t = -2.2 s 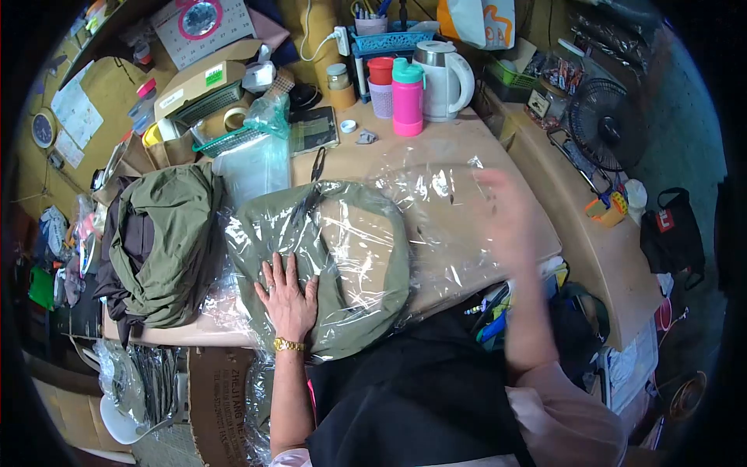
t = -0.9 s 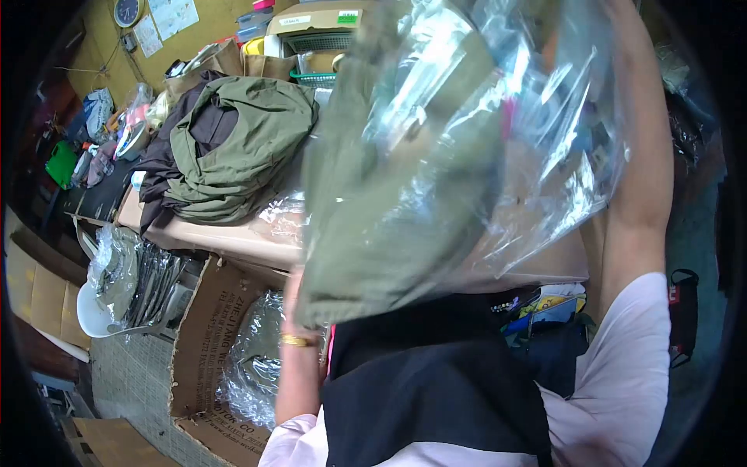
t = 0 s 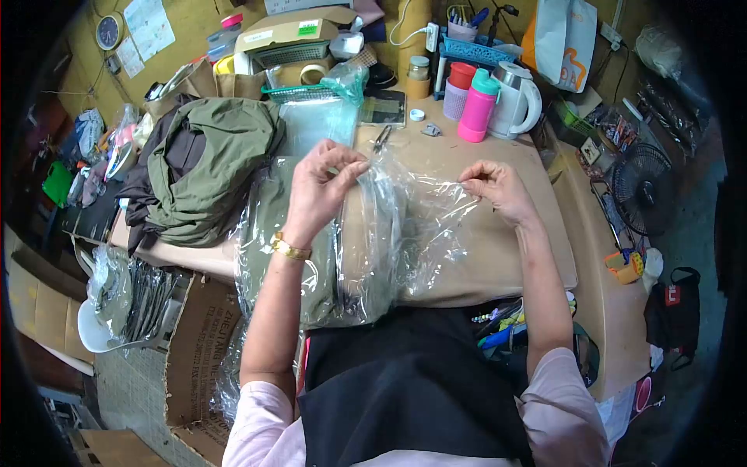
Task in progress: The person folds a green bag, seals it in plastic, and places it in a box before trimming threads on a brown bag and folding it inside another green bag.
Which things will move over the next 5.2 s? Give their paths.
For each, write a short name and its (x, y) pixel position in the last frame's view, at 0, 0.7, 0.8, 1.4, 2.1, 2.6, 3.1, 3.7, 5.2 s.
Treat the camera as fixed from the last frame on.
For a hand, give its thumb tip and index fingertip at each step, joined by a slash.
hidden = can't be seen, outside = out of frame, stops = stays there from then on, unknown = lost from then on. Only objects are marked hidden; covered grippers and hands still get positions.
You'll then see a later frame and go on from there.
left hand: (375, 170)/(375, 162) (333, 186)/(323, 171) (301, 189)/(286, 177) (254, 132)/(251, 146) (244, 98)/(241, 114) (413, 185)/(406, 146) (396, 207)/(399, 196) (407, 219)/(416, 205) (405, 226)/(406, 224)
right hand: (457, 184)/(452, 175) (438, 218)/(436, 195) (443, 242)/(442, 228) (488, 207)/(502, 200) (518, 187)/(514, 188) (442, 173)/(444, 167) (459, 172)/(455, 171) (416, 186)/(409, 191) (433, 237)/(428, 229)

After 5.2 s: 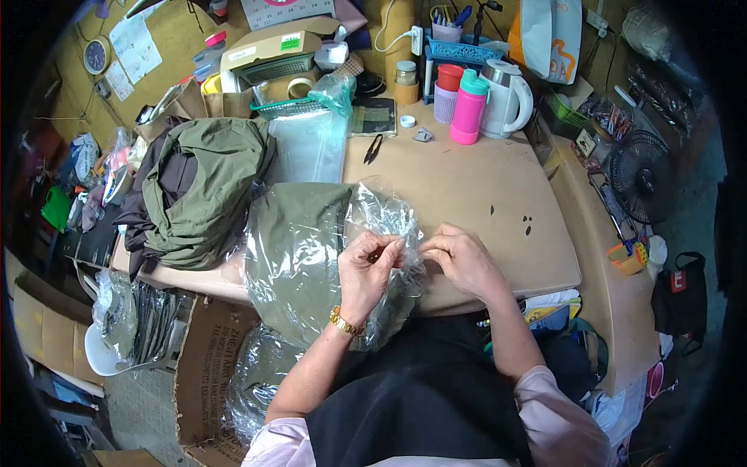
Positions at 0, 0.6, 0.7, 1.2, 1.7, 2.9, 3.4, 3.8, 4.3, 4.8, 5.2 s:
green bag in clear plastic sleeve: (327, 263) (323, 261) (324, 260) (326, 259) (324, 260) (330, 260) (334, 258) (346, 255) stops
left hand: (399, 241)/(400, 238) (409, 252)/(408, 245) (405, 250)/(404, 244) (401, 245)/(399, 241) (401, 249)/(400, 243) (418, 254)/(419, 242) (398, 258)/(395, 246) (361, 272)/(343, 242) stops
right hand: (428, 250)/(423, 242) (416, 237)/(416, 229) (422, 239)/(419, 227) (418, 262)/(427, 262) (410, 255)/(414, 253) (426, 245)/(426, 250) (482, 199)/(479, 199) (430, 242)/(443, 237) (418, 242)/(438, 219) (512, 189)/(519, 182) (485, 141)/(488, 139)

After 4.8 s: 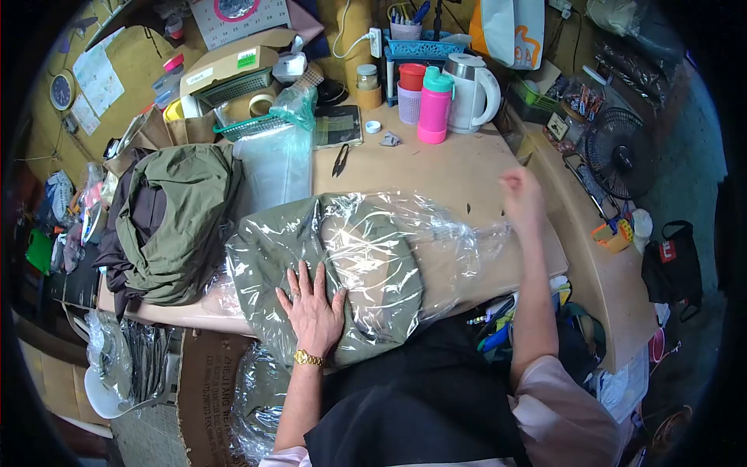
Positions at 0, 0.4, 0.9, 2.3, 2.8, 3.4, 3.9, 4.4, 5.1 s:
green bag in clear plastic sleeve: (327, 274) (324, 275) (309, 277) (309, 280) (328, 277) (324, 288) (326, 287) (322, 292) (328, 294)
left hand: (341, 288)/(319, 263) (342, 288)/(317, 263) (300, 351)/(307, 341) (264, 326)/(257, 309) (259, 331)/(260, 323) (325, 353)/(322, 339) (333, 351)/(329, 336) (315, 345)/(324, 336) (346, 356)/(346, 335)
right hand: (487, 187)/(493, 179) (454, 140)/(457, 137) (229, 77)/(236, 63) (294, 153)/(288, 138) (371, 216)/(377, 195) (359, 209)/(360, 203) (359, 206)/(359, 202) (366, 208)/(369, 208) (366, 207)/(368, 210)

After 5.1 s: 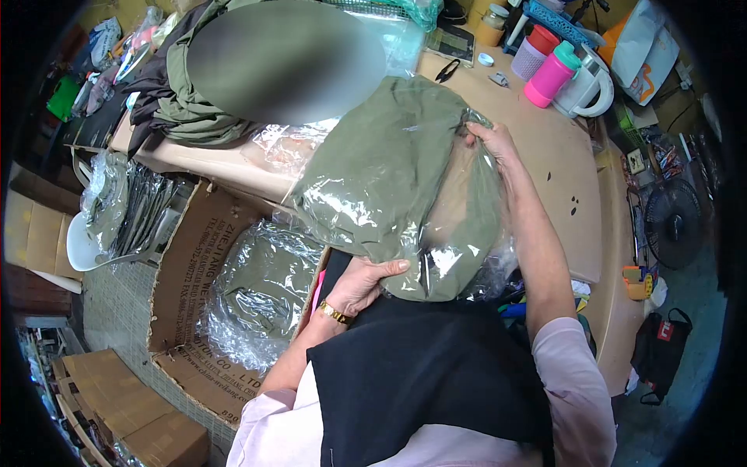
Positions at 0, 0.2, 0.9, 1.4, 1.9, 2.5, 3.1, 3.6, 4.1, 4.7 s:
green bag in clear plastic sleeve: (399, 187) (403, 192) (371, 219) (339, 207) (329, 199) (327, 203) (331, 204) (296, 218) (140, 273) (254, 291)
green bag in clear plastic sleeve: (259, 292) (259, 292) (259, 292) (266, 292) (265, 288) (260, 289) (274, 291) (244, 291) hidden hidden
left hand: (402, 260)/(403, 238) (404, 269)/(405, 249) (287, 240)/(302, 228) (245, 287)/(247, 289) (238, 280)/(240, 284) (231, 282)/(230, 287) (300, 316)/(299, 316) (299, 298)/(298, 295) (171, 332)/(162, 322) (283, 354)/(280, 325)
right hand: (468, 122)/(467, 126) (466, 125)/(467, 127) (347, 156)/(321, 137) (313, 168)/(321, 131) (303, 162)/(325, 131) (301, 162)/(319, 133) (306, 162)/(321, 133) (288, 160)/(286, 145) (77, 232)/(81, 228) (291, 259)/(284, 265)

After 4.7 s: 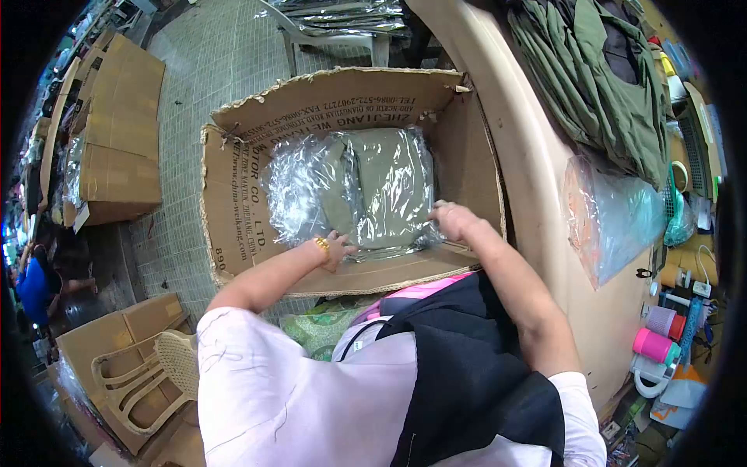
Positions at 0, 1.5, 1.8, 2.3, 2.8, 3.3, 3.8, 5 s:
green bag in clear plastic sleeve: (373, 193) (419, 213) stops
green bag with brown lining: (595, 76) (692, 212) (565, 308) (569, 321) (575, 316) (564, 305) (580, 315) (594, 318)
black thread snips: (644, 273) (665, 320) hidden hidden hidden hidden hidden (596, 315)
right hand: (445, 224)/(429, 216) (665, 309)/(662, 308) (623, 363)/(626, 358) (602, 340)/(608, 337) (624, 365)/(627, 355) (617, 316)/(625, 303) (628, 326)/(631, 318) (590, 306)/(603, 303)

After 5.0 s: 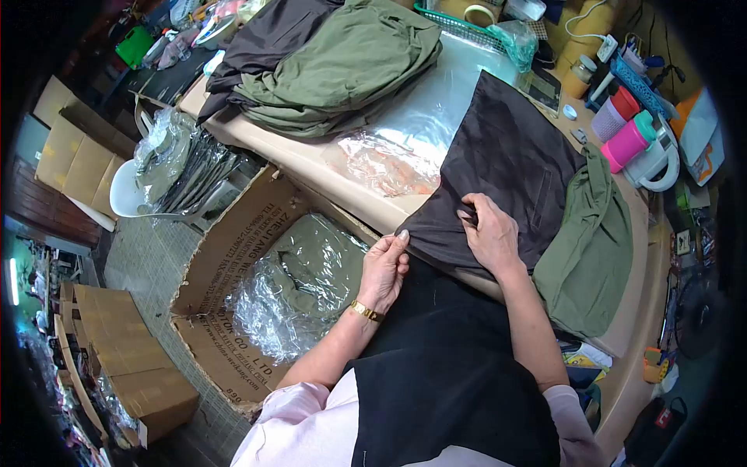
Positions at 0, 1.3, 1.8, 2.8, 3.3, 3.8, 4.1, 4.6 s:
green bag with brown lining: (525, 204) (538, 201) (536, 203) (537, 205) (534, 203) (540, 205) stops
black thread snips: (469, 215) (436, 255) (487, 206) (466, 228) (499, 233) (498, 230) (452, 262) (446, 253)
left hand: (403, 232)/(404, 236) (411, 242)/(415, 247) (397, 257)/(399, 263) (399, 263)/(401, 267) (415, 246)/(416, 244) (401, 247)/(409, 255) (410, 248)/(419, 257) (423, 259)/(424, 269)
right hand: (465, 214)/(470, 197) (446, 255)/(454, 253) (483, 217)/(491, 194) (469, 234)/(480, 222) (488, 233)/(495, 214) (496, 237)/(502, 216) (458, 269)/(467, 253) (457, 258)/(464, 252)

